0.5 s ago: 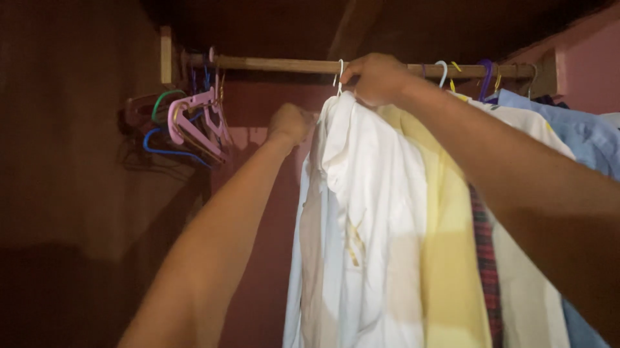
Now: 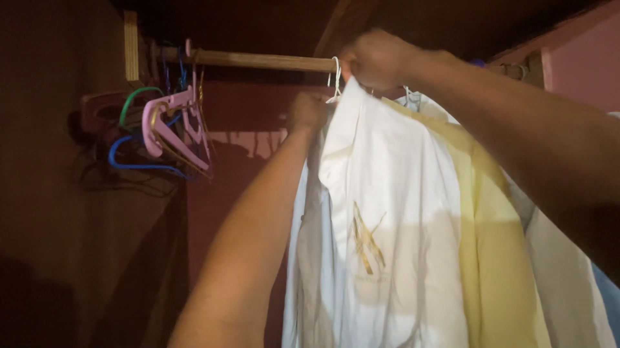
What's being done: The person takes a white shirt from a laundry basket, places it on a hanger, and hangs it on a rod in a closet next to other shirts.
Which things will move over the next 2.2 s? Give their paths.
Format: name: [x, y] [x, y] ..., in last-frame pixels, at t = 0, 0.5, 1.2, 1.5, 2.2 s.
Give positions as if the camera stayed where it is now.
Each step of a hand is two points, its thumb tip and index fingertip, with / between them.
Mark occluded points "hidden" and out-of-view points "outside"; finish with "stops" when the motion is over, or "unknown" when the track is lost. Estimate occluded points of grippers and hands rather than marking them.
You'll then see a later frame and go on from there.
white shirt with gold logo on a hanger: [387, 220] [375, 224] [394, 235] [383, 235] [366, 230]
left hand: [336, 101]/[333, 102] [323, 110]/[315, 114] [347, 100]/[346, 107] [336, 100]/[336, 111] [331, 129]/[328, 134]
right hand: [362, 77]/[350, 82] [346, 112]/[347, 81] [432, 143]/[429, 116] [445, 161]/[459, 151] [420, 97]/[418, 99]

